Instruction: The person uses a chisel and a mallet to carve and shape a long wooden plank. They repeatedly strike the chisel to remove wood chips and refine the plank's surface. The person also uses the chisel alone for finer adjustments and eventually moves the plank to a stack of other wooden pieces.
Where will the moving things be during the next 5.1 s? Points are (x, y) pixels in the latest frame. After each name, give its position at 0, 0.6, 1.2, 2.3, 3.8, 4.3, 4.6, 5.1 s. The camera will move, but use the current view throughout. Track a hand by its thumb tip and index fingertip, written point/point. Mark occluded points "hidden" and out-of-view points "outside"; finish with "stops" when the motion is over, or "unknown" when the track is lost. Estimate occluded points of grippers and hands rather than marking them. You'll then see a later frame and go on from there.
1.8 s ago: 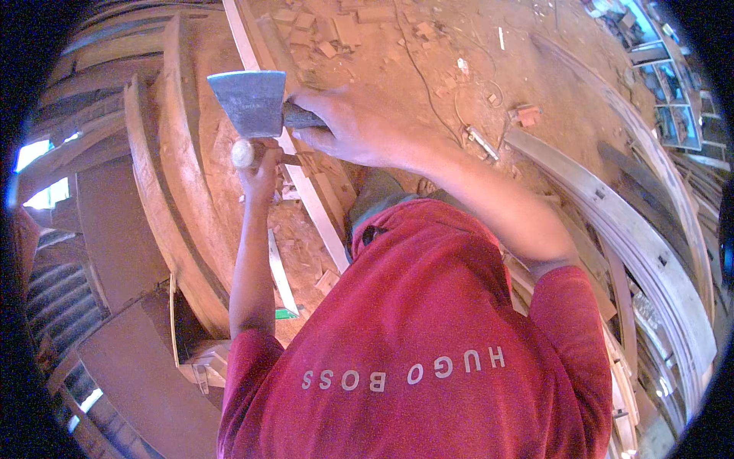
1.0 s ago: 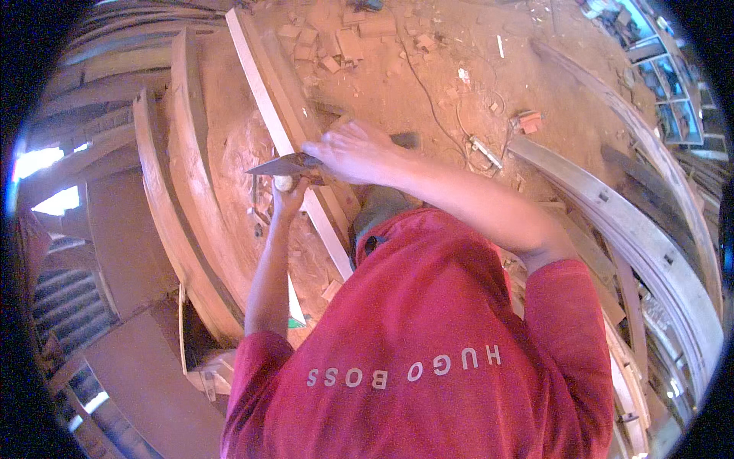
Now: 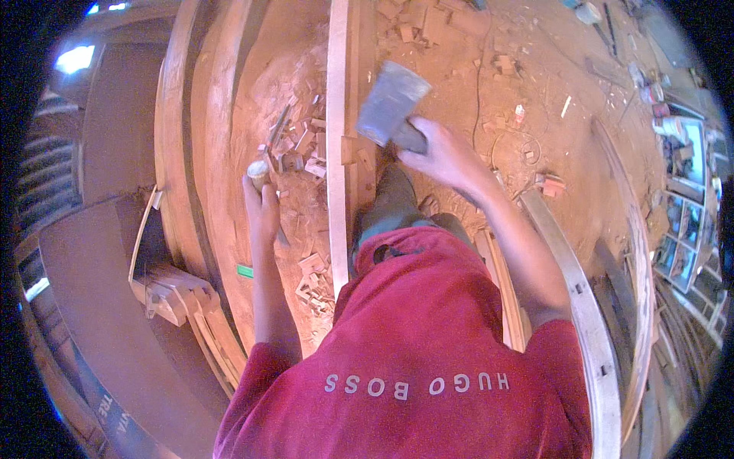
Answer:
hatchet with dark handle: (398, 124) (275, 100) (281, 91) stops
wood chisel: (268, 201) (278, 239) (401, 77) (548, 95) (528, 186) (520, 160) (448, 110) (385, 46)
long notched wooden plank: (349, 155) (349, 155) (349, 155) (343, 171) (354, 125) (360, 124) (363, 143) (367, 140)
left hand: (269, 187)/(263, 176) (283, 229)/(272, 232) (434, 104)/(417, 69) (364, 287)/(333, 302) (369, 243)/(336, 231) (376, 241)/(340, 230) (376, 241)/(354, 240) (365, 235)/(340, 238)
right hand: (400, 155)/(410, 136) (282, 104)/(280, 102) (411, 61)/(398, 88) (538, 82)/(543, 88) (520, 180)/(522, 189) (509, 169)/(515, 174) (443, 121)/(454, 121) (383, 61)/(395, 58)

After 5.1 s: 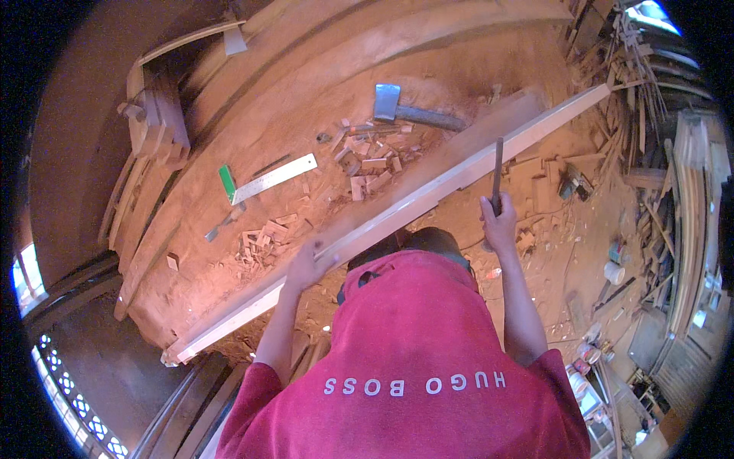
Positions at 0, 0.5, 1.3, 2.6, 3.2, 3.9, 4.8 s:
wood chisel: (497, 193) (527, 206) (511, 226) (517, 241) (517, 221) (508, 233) (444, 230)
long notched wooden plank: (407, 209) (433, 193) (433, 193) (392, 218) (413, 197) (410, 185) (393, 203)
left hand: (335, 260)/(317, 239) (367, 194)/(393, 177) (404, 143)/(424, 137) (337, 274)/(324, 244) (350, 252)/(348, 219) (364, 250)/(360, 198) (370, 193)/(357, 182)
right hand: (483, 198)/(490, 205) (514, 208)/(517, 215) (503, 231)/(504, 238) (508, 236)/(509, 243) (509, 215)/(510, 222) (500, 236)/(501, 231) (447, 255)/(452, 241)

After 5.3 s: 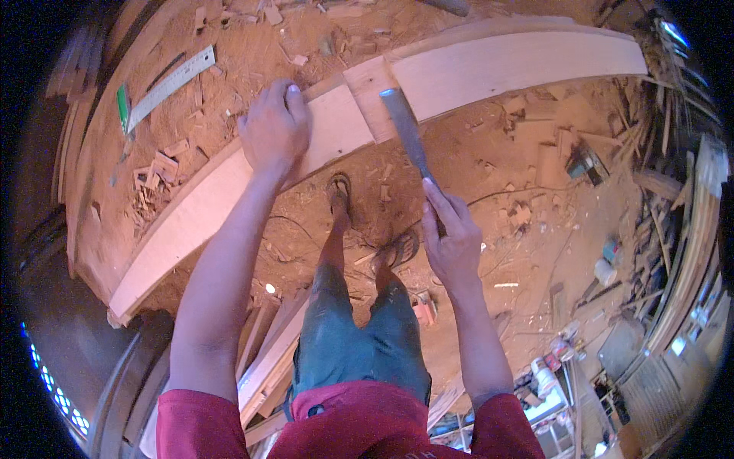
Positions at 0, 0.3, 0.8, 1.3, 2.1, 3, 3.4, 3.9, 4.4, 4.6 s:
wood chisel: (416, 157) (422, 165) (424, 163) (423, 153) (419, 146) (428, 159) (422, 157) (424, 164) (423, 164) (401, 110)
right hand: (427, 213)/(428, 187) (434, 217)/(435, 191) (434, 216)/(437, 189) (433, 209)/(435, 184) (433, 197)/(432, 171) (443, 212)/(443, 187) (432, 201)/(433, 174) (431, 208)/(433, 183) (432, 204)/(432, 178) (417, 168)/(415, 139)

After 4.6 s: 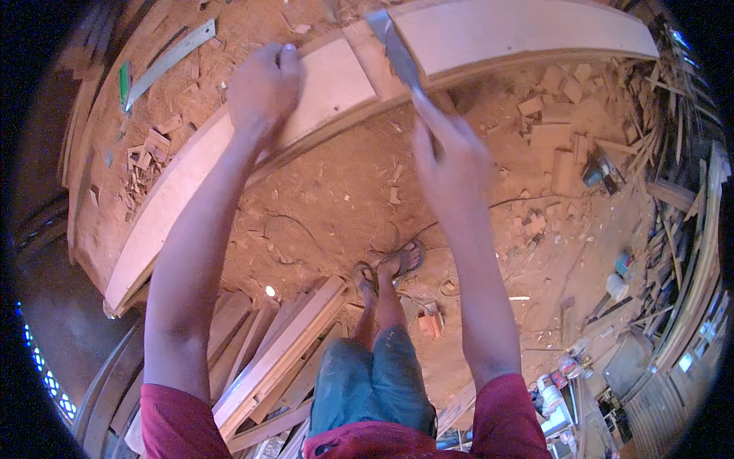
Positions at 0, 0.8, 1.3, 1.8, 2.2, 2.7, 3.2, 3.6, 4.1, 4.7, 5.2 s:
wood chisel: (409, 76) (435, 152) (425, 159) (417, 142) (414, 140) (410, 135) (404, 132) (394, 94) (391, 93) (399, 113) (432, 145)
right hand: (428, 143)/(426, 109) (450, 213)/(451, 182) (438, 213)/(437, 181) (434, 203)/(432, 171) (428, 196)/(429, 162) (420, 187)/(420, 154) (410, 174)/(409, 141) (410, 162)/(406, 126) (407, 156)/(404, 120) (416, 164)/(412, 131) (445, 205)/(445, 172)

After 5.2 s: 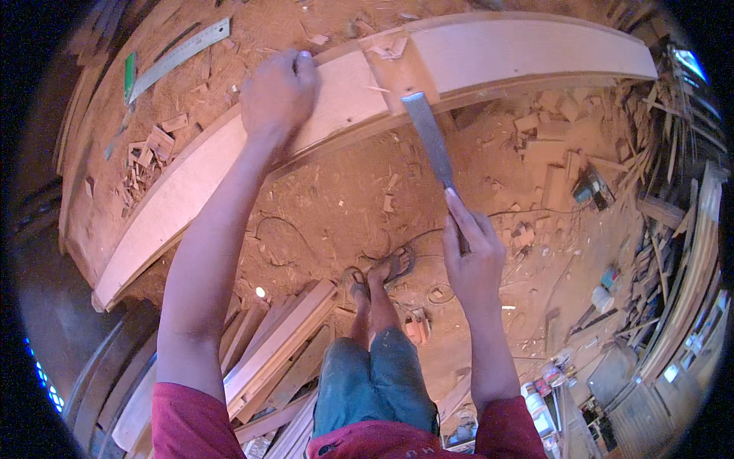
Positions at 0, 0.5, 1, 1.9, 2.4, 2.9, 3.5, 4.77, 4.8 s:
wood chisel: (439, 166) (424, 143) (428, 145) (432, 156) (436, 161) (430, 146) (449, 164) (437, 133) (434, 116)
right hand: (447, 224)/(449, 193) (439, 203)/(439, 172) (439, 202)/(441, 169) (444, 214)/(446, 183) (441, 203)/(444, 171) (441, 193)/(442, 164) (460, 220)/(464, 189) (446, 187)/(446, 155) (442, 168)/(442, 135)

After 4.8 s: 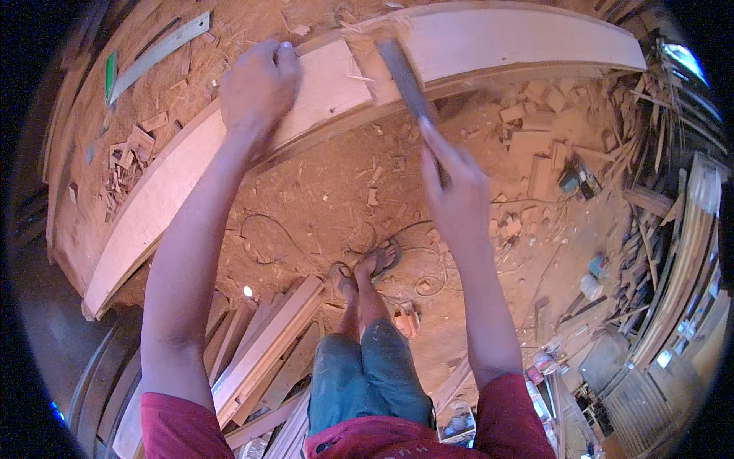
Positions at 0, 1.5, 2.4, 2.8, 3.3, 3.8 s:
wood chisel: (417, 106) (424, 124) (421, 159) (417, 160) (396, 114) (388, 96)
right hand: (426, 159)/(425, 125) (433, 164)/(432, 134) (435, 215)/(436, 185) (434, 219)/(433, 188) (412, 181)/(410, 144) (406, 155)/(404, 118)

